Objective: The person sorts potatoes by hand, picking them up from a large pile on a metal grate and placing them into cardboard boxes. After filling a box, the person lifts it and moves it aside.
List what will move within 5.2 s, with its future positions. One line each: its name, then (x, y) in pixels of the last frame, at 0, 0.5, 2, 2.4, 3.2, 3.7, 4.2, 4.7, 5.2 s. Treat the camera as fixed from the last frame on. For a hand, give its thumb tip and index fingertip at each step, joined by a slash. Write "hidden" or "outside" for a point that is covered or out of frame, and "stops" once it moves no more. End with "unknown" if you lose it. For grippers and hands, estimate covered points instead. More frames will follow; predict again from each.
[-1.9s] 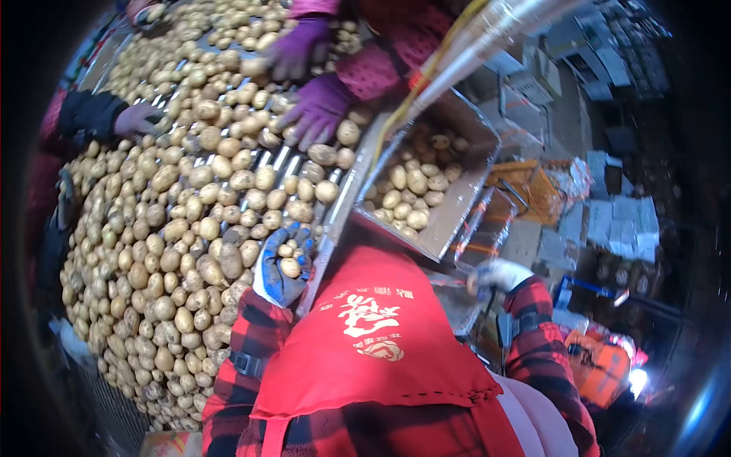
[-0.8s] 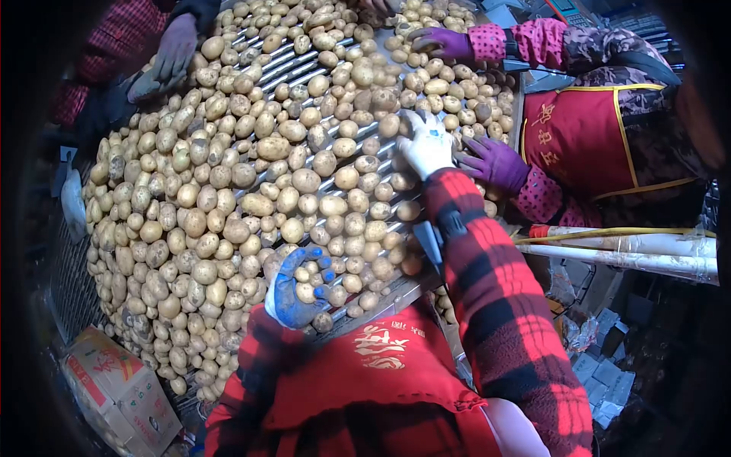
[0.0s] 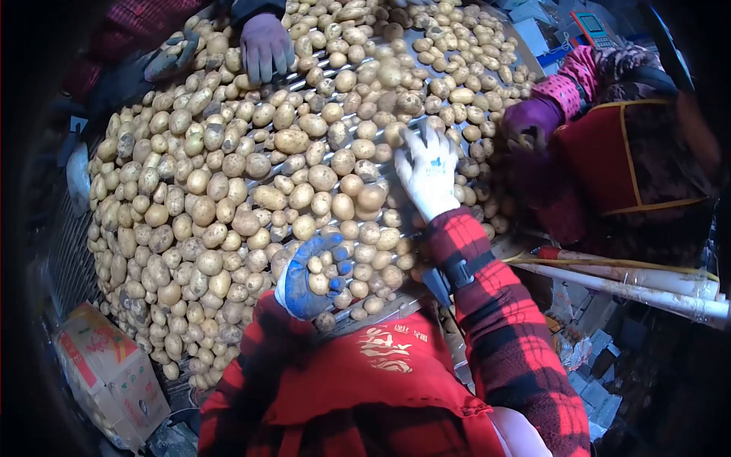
handful of small potatoes: (322, 272) (307, 256) (307, 231) (314, 224) (317, 236) (300, 238) (311, 240) (295, 233) (290, 236)
left hand: (310, 243)/(334, 237) (300, 227)/(316, 224) (296, 201)/(318, 183) (298, 205)/(319, 194) (302, 215)/(332, 204) (282, 218)/(314, 200) (287, 246)/(303, 233) (281, 233)/(296, 206) (270, 240)/(292, 211)
right hand: (400, 153)/(405, 130) (360, 180)/(361, 154) (396, 124)/(405, 112) (346, 190)/(345, 166) (393, 119)/(401, 103) (406, 76)/(413, 63) (365, 140)/(371, 133) (395, 94)/(399, 76) (380, 90)/(370, 79)

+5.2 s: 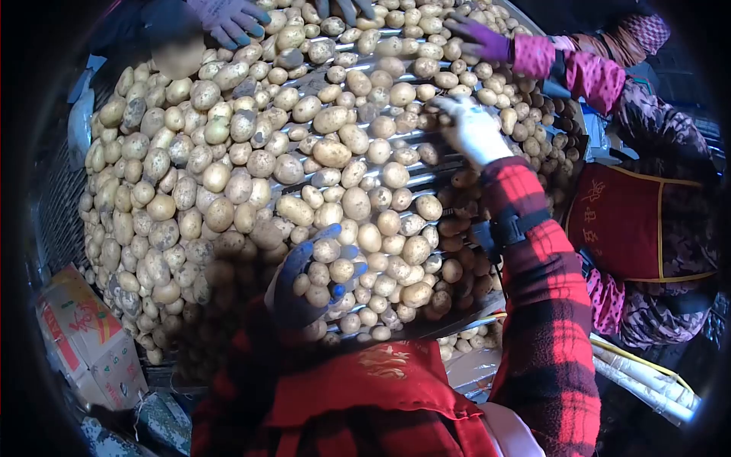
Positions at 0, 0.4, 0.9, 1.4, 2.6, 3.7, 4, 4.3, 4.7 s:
handful of small potatoes: (323, 272) (339, 275) (320, 294) (347, 321) (446, 316) (482, 337) (498, 353) (522, 368) (571, 348)
few small potatoes: hidden hidden (446, 120) (462, 274) hidden hidden hidden hidden hidden
left hand: (301, 275)/(328, 242) (324, 256)/(355, 248) (307, 275)/(340, 254) (324, 294)/(370, 277) (449, 297)/(471, 284) (452, 292)/(457, 270) (486, 321)/(488, 299) (468, 332)/(479, 323) (460, 336)/(477, 321)
right hand: (443, 119)/(435, 103) (419, 121)/(430, 99) (444, 117)/(438, 108) (482, 294)/(484, 256) (541, 375)/(534, 352) (507, 322)/(500, 317) (518, 344)/(516, 334) (537, 364)/(540, 359) (569, 356)/(568, 346)

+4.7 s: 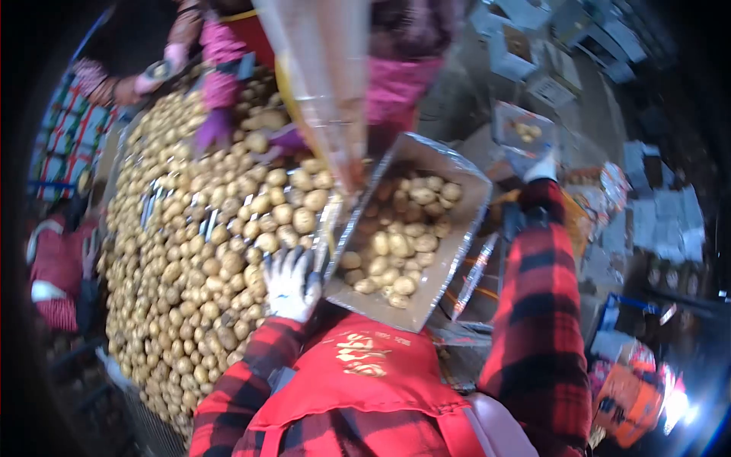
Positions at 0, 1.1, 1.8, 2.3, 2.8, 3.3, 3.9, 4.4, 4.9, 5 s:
pair of round and oblong potatoes: hidden hidden hidden hidden (170, 191) (192, 339) (197, 360) (216, 380) (246, 426) (246, 431)
left hand: (315, 277)/(309, 253) (229, 336)/(212, 324) (200, 298)/(179, 286) (240, 323)/(230, 302) (174, 322)/(175, 305) (193, 333)/(187, 321) (185, 359)/(195, 335) (204, 377)/(213, 358) (235, 420)/(249, 407) (234, 424)/(247, 411)
right hand: (535, 139)/(525, 134) (227, 293)/(212, 282) (187, 281)/(174, 268) (204, 240)/(188, 230) (175, 200)/(169, 186) (174, 285)/(171, 272) (168, 276)/(161, 268) (187, 321)/(180, 319) (220, 401)/(208, 404) (223, 399)/(212, 403)

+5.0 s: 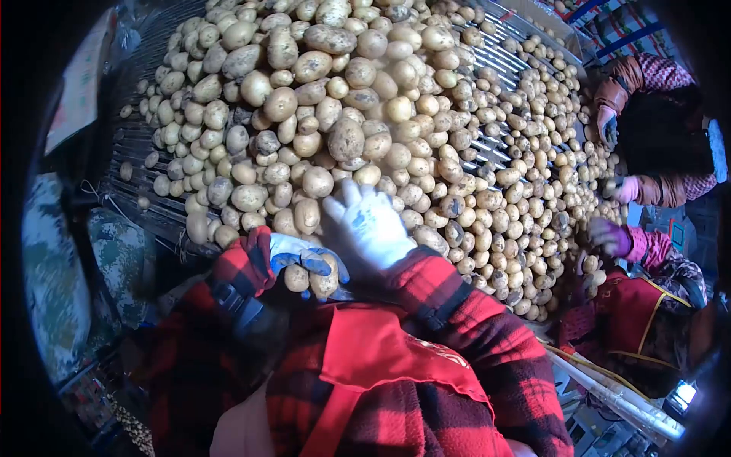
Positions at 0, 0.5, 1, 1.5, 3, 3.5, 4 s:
pair of round and oblong potatoes: (312, 276) (322, 277) (349, 267) (485, 354) hidden hidden hidden
pair of large potatoes: hidden (338, 137) (447, 250) (457, 440) hidden hidden hidden
left hand: (331, 268)/(347, 276) (317, 270)/(334, 276) (353, 250)/(382, 247) (507, 345)/(504, 346) (450, 248)/(488, 221) (521, 203)/(535, 171) (368, 160)/(357, 121)
right hand: (347, 226)/(333, 201) (351, 164)/(346, 141) (460, 247)/(438, 219) (464, 444)/(472, 428) (439, 261)/(465, 240) (518, 202)/(541, 184) (446, 150)/(449, 113)

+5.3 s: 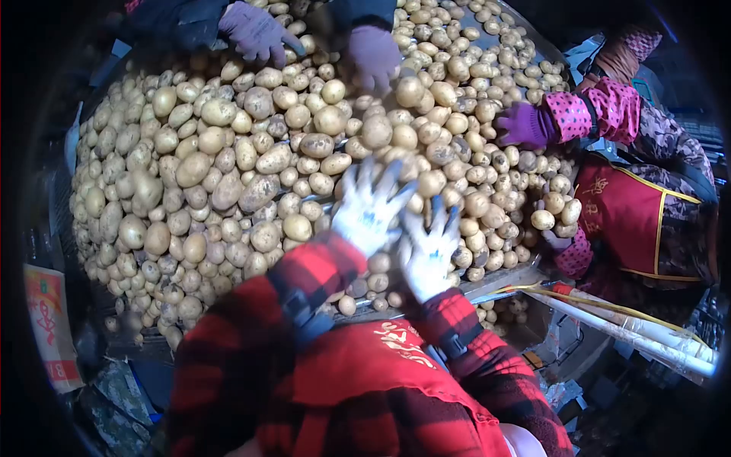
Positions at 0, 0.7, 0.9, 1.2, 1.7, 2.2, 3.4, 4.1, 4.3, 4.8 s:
three large potatoes: hidden (364, 130) (337, 215) (335, 251) (308, 266) (272, 294) (464, 400) (472, 393) hidden hidden
left hand: (400, 221)/(416, 180) (339, 211)/(346, 188) (308, 192)/(338, 183) (321, 210)/(339, 214) (282, 238)/(318, 216) (228, 272)/(259, 248) (476, 415)/(481, 404) (508, 418)/(500, 413) (496, 381)/(495, 372) (395, 309)/(404, 299)
right hand: (409, 229)/(410, 204) (368, 142)/(361, 124) (342, 173)/(333, 149) (370, 102)/(361, 85) (313, 126)/(323, 107) (272, 169)/(261, 150) (476, 392)/(469, 375) (471, 412)/(471, 398) (472, 402)/(469, 391) (439, 356)/(448, 340)

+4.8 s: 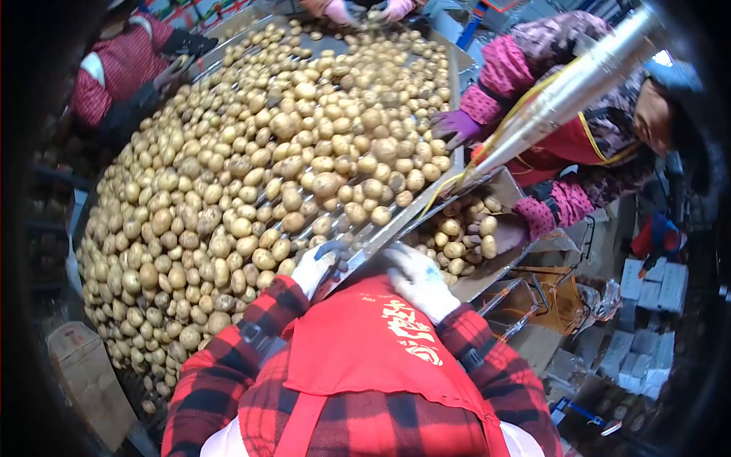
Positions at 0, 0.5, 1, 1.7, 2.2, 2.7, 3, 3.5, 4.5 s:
two large tan potatoes: hidden (316, 185) (282, 236) (288, 237) (314, 231) (408, 240) (484, 301) hidden hidden
left hand: (337, 254)/(346, 246) (321, 252)/(332, 245) (280, 224)/(291, 216) (304, 214)/(317, 202) (317, 206)/(333, 205) (399, 261)/(420, 225) (397, 267)/(415, 244) (363, 274)/(375, 246) (312, 237)/(308, 212)
right hand: (396, 274)/(393, 253) (334, 225)/(331, 195) (277, 162)/(284, 132) (332, 192)/(333, 171) (374, 216)/(376, 194) (428, 239)/(389, 233) (522, 305)/(489, 282) (465, 262)/(472, 250) (298, 92)/(293, 84)

